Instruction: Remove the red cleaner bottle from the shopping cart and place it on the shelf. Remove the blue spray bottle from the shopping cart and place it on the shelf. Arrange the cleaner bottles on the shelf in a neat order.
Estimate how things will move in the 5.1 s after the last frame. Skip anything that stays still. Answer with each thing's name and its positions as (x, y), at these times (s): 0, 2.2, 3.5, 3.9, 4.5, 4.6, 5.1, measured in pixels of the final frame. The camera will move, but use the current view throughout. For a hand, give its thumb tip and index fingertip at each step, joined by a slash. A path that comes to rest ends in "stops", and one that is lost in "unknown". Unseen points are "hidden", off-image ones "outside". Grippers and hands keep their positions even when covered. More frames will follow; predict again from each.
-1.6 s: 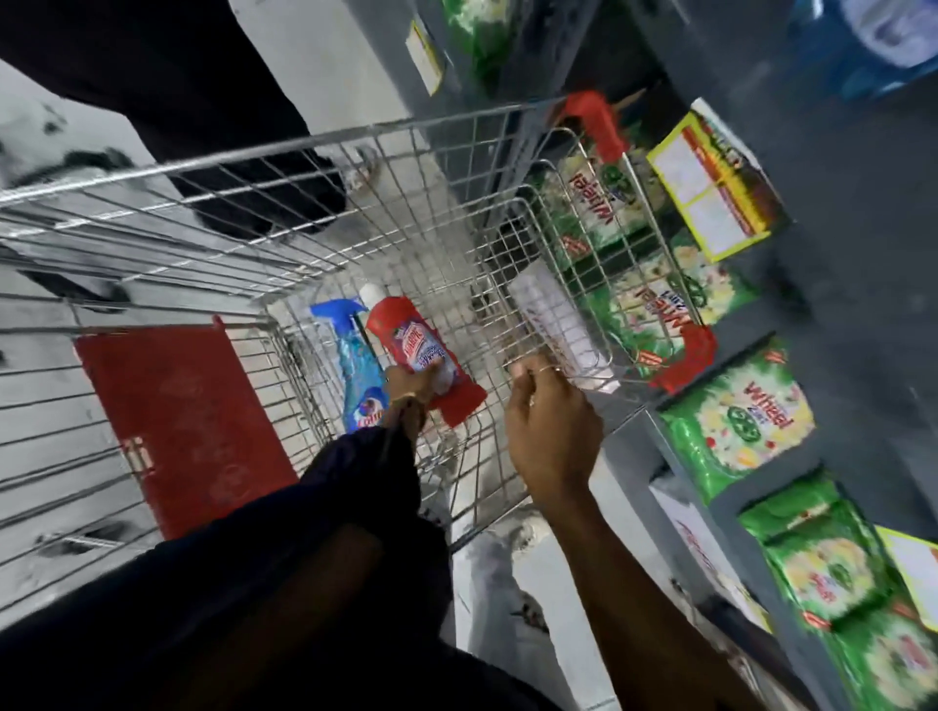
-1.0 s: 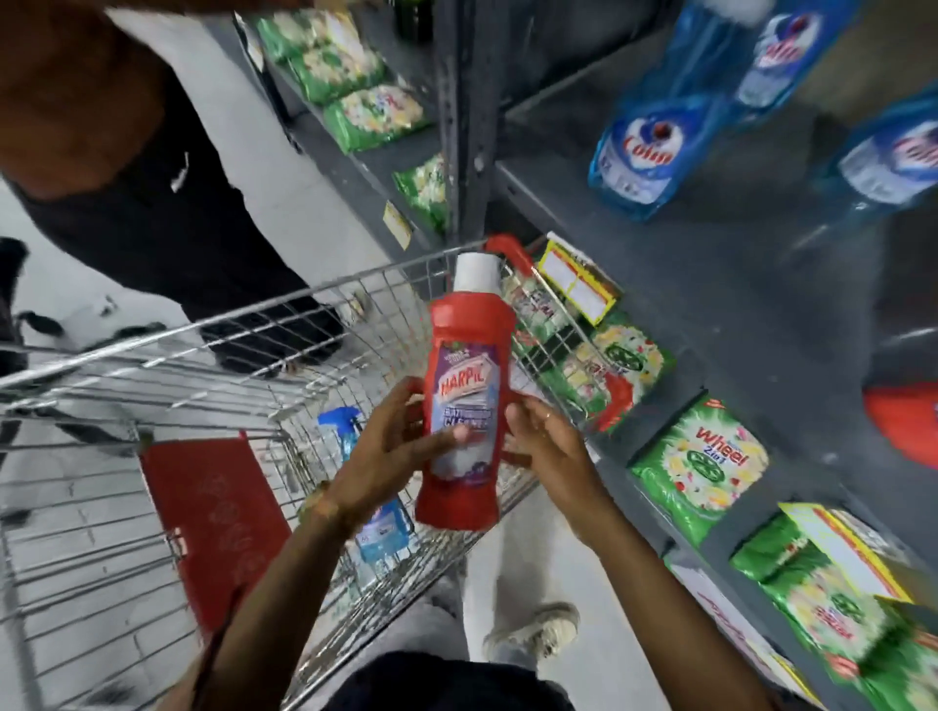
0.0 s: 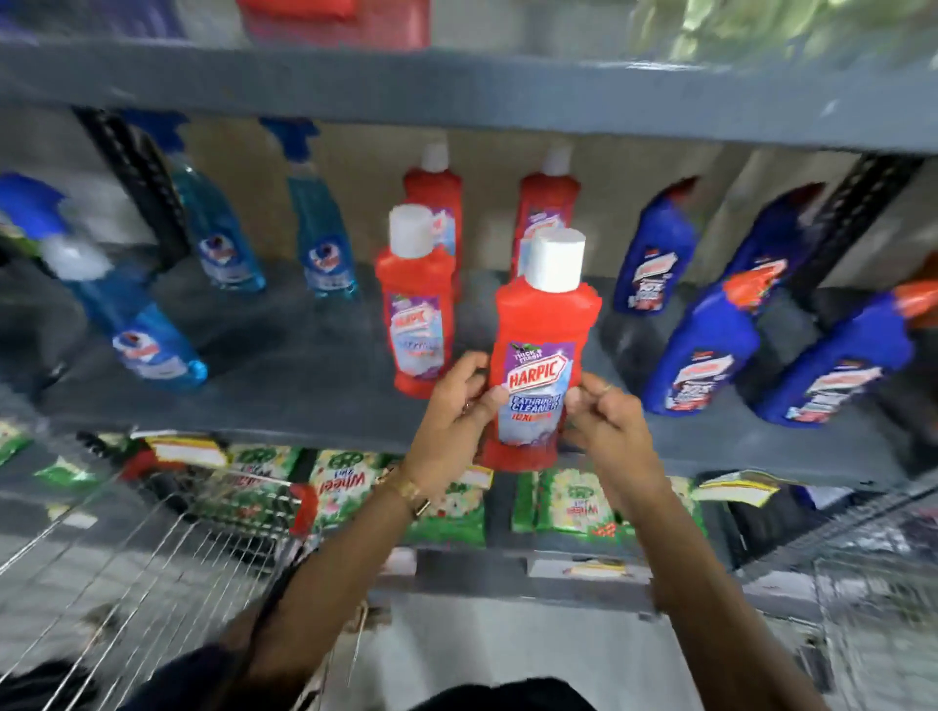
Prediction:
red Harpic bathroom cleaner bottle: (536, 362) hidden (584, 324) stops
blue Colin spray bottle: hidden outside (236, 479) (273, 324) (285, 296) (285, 298) (291, 302)
left hand: (504, 390)/(504, 373) outside (208, 526)/(228, 500) (246, 371)/(252, 345) (278, 350)/(254, 321) (305, 369)/(245, 339) (342, 368)/(251, 335)
right hand: (561, 394)/(540, 379) (210, 667)/(212, 659) (290, 497)/(278, 488) (307, 365)/(315, 334) (315, 355)/(332, 341) (349, 383)/(353, 398) (507, 381)/(570, 367)

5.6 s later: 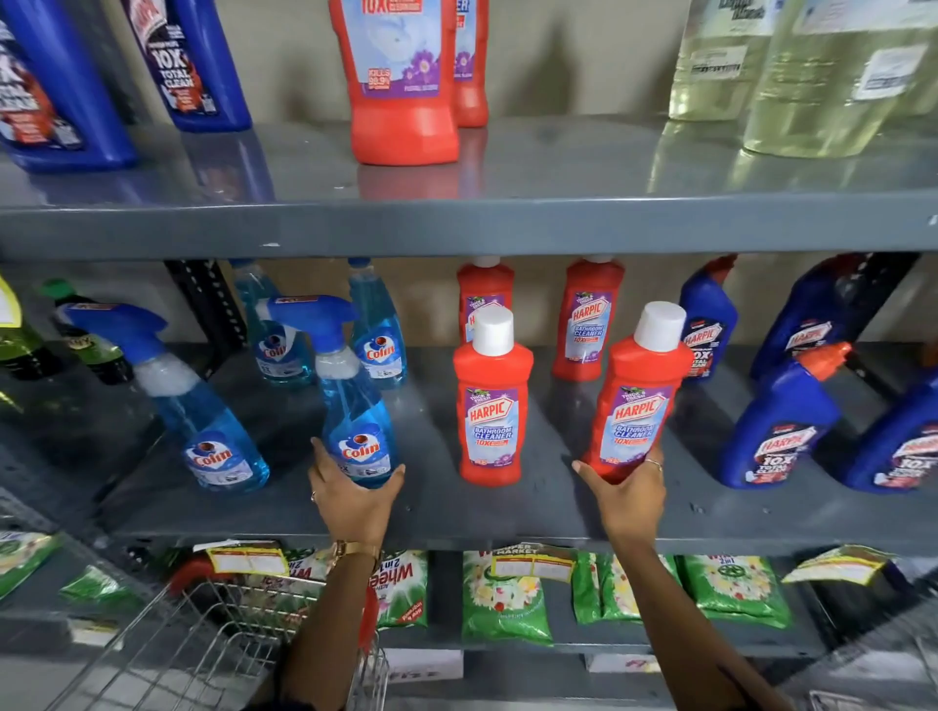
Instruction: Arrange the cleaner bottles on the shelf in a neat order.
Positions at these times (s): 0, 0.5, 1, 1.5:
left hand: (403, 469)/(314, 439) (534, 509)/(462, 476) (598, 537)/(569, 514) (598, 545)/(567, 511)
right hand: (574, 462)/(634, 447) (699, 455)/(820, 455) (695, 455)/(791, 431) (697, 465)/(795, 429)

